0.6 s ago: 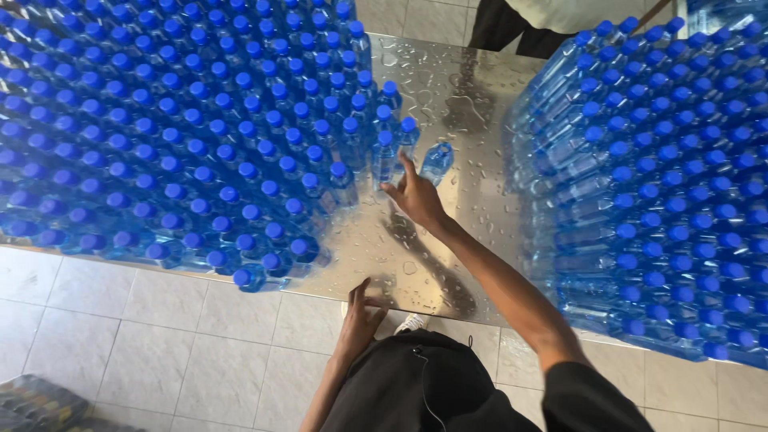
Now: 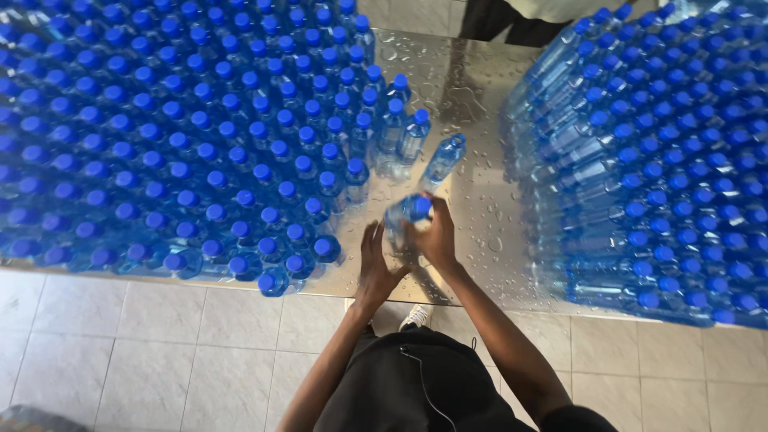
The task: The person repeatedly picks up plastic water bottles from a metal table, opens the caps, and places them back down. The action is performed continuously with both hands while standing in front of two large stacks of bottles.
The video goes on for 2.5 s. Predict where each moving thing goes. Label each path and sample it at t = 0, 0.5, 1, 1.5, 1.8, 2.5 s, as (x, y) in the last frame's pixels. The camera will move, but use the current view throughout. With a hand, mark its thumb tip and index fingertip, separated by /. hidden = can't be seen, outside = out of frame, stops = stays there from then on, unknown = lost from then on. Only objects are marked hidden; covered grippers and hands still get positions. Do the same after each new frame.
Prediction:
clear plastic water bottle with blue cap: (406, 217) (426, 264) (414, 263) (421, 262) (429, 271) (380, 277)
left hand: (414, 265)/(383, 224) (449, 274)/(425, 262) (433, 271)/(413, 260) (441, 279)/(422, 252) (440, 302)/(431, 259) (393, 300)/(375, 269)
right hand: (404, 221)/(424, 191) (490, 242)/(503, 222) (467, 244)/(465, 232) (459, 245)/(455, 229) (458, 267)/(458, 254) (404, 237)/(427, 255)

